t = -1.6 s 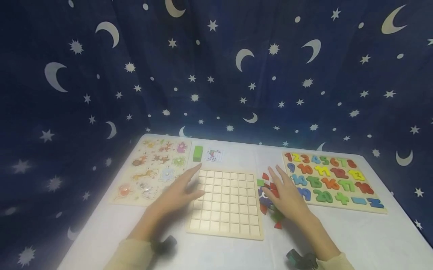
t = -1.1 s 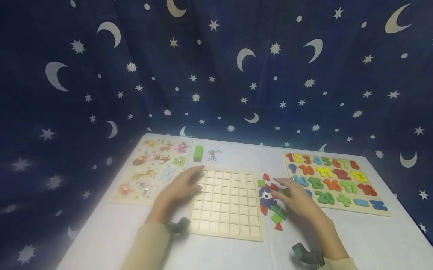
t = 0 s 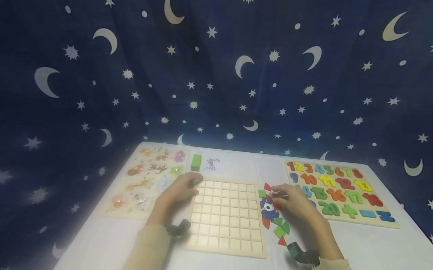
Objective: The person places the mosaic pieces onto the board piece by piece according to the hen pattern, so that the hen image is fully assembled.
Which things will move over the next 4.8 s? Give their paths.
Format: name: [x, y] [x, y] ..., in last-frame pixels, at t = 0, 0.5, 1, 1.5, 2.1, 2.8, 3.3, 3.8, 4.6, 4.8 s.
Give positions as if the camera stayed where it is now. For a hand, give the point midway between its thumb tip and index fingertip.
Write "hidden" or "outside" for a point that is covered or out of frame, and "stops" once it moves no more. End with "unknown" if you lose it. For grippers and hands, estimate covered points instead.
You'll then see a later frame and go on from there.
red triangle mosaic piece: [274, 195] [269, 196] [269, 197] [269, 197] [270, 196] [269, 192] [269, 192] [270, 192] [210, 192] [206, 193]
right hand: [274, 196] [270, 199] [269, 200] [269, 199] [268, 200] [268, 198] [268, 196] [264, 195] [209, 194] [204, 194]

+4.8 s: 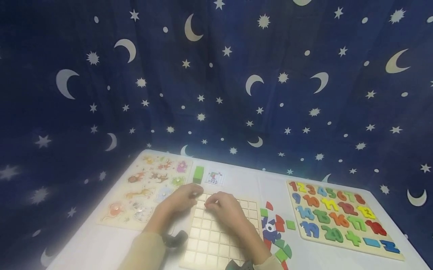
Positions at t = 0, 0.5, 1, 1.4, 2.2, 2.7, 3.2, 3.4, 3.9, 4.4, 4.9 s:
red triangle mosaic piece: [208, 205] [204, 207] [202, 209] stops
right hand: [207, 206] [203, 207] [201, 209] [199, 211] [199, 213] [200, 213] [200, 213] [200, 213] [218, 200] [261, 208] [271, 205]

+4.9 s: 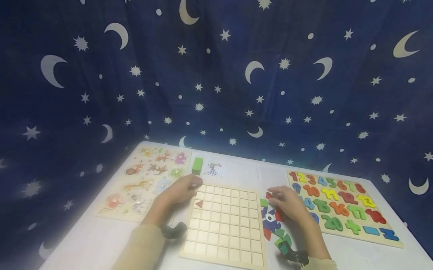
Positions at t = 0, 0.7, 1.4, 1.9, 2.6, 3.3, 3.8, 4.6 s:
red quarter-circle mosaic piece: [269, 195] [269, 195] [272, 193] [246, 192] [215, 193] [209, 197] stops
right hand: [270, 197] [269, 196] [270, 193] [243, 195] [213, 195] [209, 196] stops

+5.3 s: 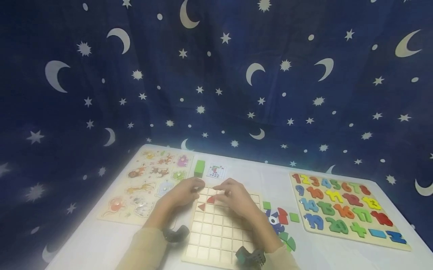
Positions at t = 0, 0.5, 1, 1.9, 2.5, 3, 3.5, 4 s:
white eye mosaic piece: [273, 220] [273, 220] [273, 220] [272, 219] [273, 218] [270, 205] [231, 194] [213, 207]
right hand: [215, 194] [252, 189] [275, 206] [273, 220] [275, 219] [268, 206] [232, 197] [212, 208]

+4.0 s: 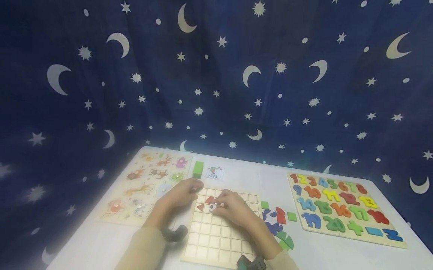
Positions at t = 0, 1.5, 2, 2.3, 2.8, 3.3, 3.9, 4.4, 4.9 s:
right hand: [211, 208] [209, 207] [210, 208] [221, 203] [265, 201] [277, 210] [275, 207] [274, 209] [267, 204]

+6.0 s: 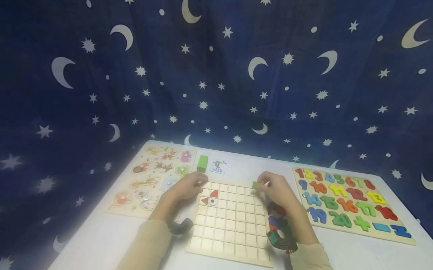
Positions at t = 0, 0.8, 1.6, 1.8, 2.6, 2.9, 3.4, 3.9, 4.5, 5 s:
green square mosaic piece: [256, 186] [213, 206] [211, 210] stops
right hand: [259, 186] [215, 205] [213, 212] [213, 213] [214, 214] [215, 214] [233, 200] [282, 199] [297, 212] [295, 211]

